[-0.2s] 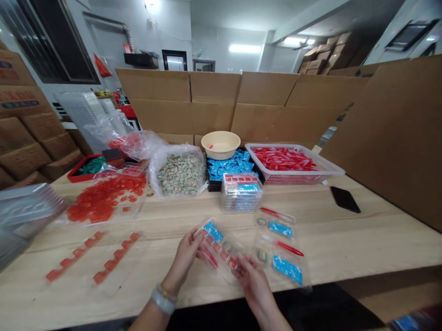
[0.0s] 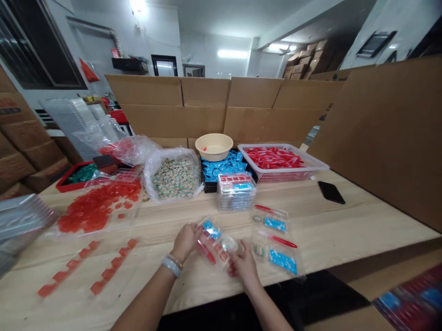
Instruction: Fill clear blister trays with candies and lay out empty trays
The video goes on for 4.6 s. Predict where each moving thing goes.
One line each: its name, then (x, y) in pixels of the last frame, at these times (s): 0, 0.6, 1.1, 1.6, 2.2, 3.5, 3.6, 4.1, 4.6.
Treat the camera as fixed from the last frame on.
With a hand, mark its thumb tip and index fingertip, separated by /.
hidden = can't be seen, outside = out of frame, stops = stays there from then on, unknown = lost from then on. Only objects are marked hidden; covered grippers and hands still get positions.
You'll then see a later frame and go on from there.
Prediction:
clear blister strip of red square candies: (215, 248) (204, 243) (202, 235) stops
clear blister strip of red square candies: (114, 267) (114, 267) (114, 267) (187, 255) (269, 242) (257, 246) stops
clear blister strip of red square candies: (69, 269) (69, 269) (69, 269) (69, 269) (69, 269) (69, 269) (69, 269) (202, 255) (287, 248)
clear tray with blue packet and red stick: (214, 244) (206, 241) (202, 232) stops
left hand: (203, 228)/(200, 234) (191, 232)/(193, 229) (135, 322)/(127, 305) (194, 263)/(181, 247) (262, 227)/(260, 225) (105, 295)/(100, 293) (106, 302)/(107, 302) (177, 235)/(178, 241) (282, 240)/(271, 247)
right hand: (228, 247)/(239, 241) (220, 245)/(225, 234) (173, 282)/(164, 259) (214, 268)/(208, 248) (310, 232)/(303, 238) (180, 271)/(176, 254) (162, 279)/(152, 258) (215, 234)/(217, 235) (304, 245)/(295, 245)

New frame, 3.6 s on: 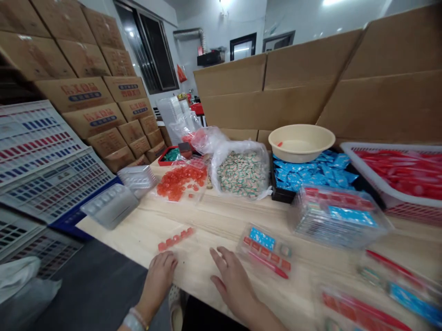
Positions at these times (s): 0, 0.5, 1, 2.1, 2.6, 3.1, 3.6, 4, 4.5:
clear blister strip of red square candies: (175, 240) (277, 289) outside (433, 253) outside (426, 260) outside outside (390, 328)
clear tray with blue packet and red stick: (359, 318) (359, 318) (359, 318) (359, 318) (359, 318) (359, 318) (359, 318) (359, 318) outside
clear tray with blue packet and red stick: (404, 288) (404, 288) (404, 288) (401, 263) (415, 278) (403, 270) (427, 285) outside (367, 330)
left hand: (176, 265)/(176, 264) (245, 252)/(242, 253) outside (391, 259)/(385, 253) (401, 272)/(394, 267) (397, 276)/(389, 268) (427, 287)/(407, 262) (391, 314)/(388, 312) (355, 327)/(342, 308)
right hand: (219, 278)/(212, 252) (299, 277)/(297, 274) outside outside outside (432, 252)/(435, 245) outside outside (422, 330)/outside

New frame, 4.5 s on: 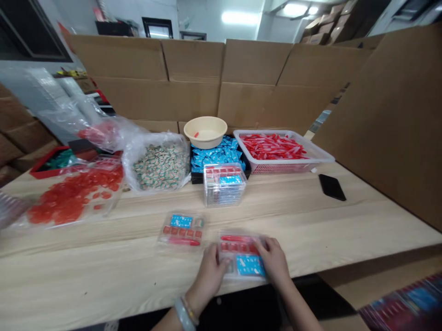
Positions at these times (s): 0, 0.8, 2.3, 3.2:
clear blister strip of red square candies: (182, 234) (185, 234) (169, 251) hidden
clear blister strip of red square candies: (240, 247) (234, 236) (235, 228) (217, 217)
clear tray with blue packet and red stick: (182, 230) (184, 231) (162, 249) (162, 249)
clear tray with blue packet and red stick: (241, 261) (236, 250) (235, 245) (235, 245)
clear tray with blue packet and red stick: (242, 255) (236, 243) (237, 236) (218, 225)
left hand: (227, 259)/(224, 250) (175, 230)/(176, 210) (219, 235)/(220, 234) (199, 226)/(199, 220)
right hand: (256, 238)/(258, 241) (246, 229)/(251, 228) (254, 230)/(256, 231) (246, 236)/(254, 239)

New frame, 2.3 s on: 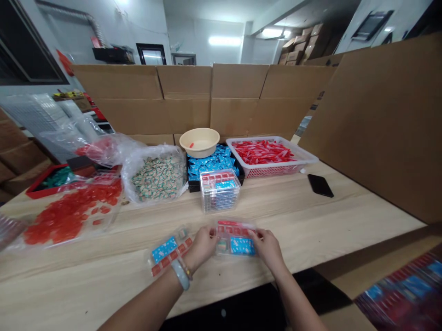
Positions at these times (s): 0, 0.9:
clear blister strip of red square candies: (233, 231) (215, 221)
clear tray with blue packet and red stick: (235, 237) (217, 228)
left hand: (218, 238)/(219, 237) (199, 228)/(199, 224)
right hand: (251, 231)/(253, 232) (244, 238)/(252, 240)

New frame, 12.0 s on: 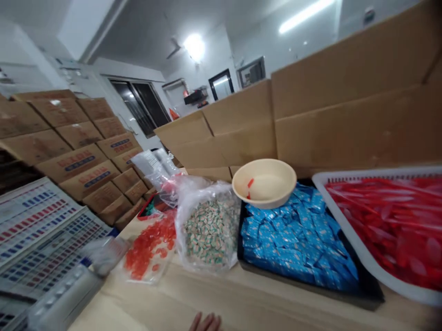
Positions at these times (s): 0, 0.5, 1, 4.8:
stack of empty clear blister trays: (105, 254) (105, 254) (105, 254) outside

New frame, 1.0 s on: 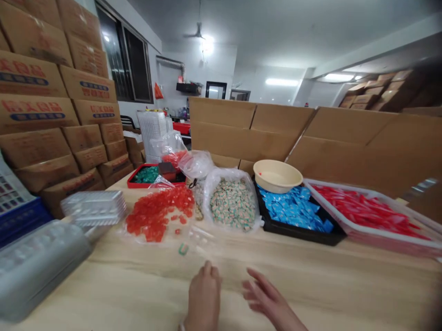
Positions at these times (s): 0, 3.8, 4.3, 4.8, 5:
stack of empty clear blister trays: (95, 208) outside outside (321, 325) (321, 313)
left hand: (210, 277)/(216, 277) outside/(340, 313) outside/(351, 327) unknown

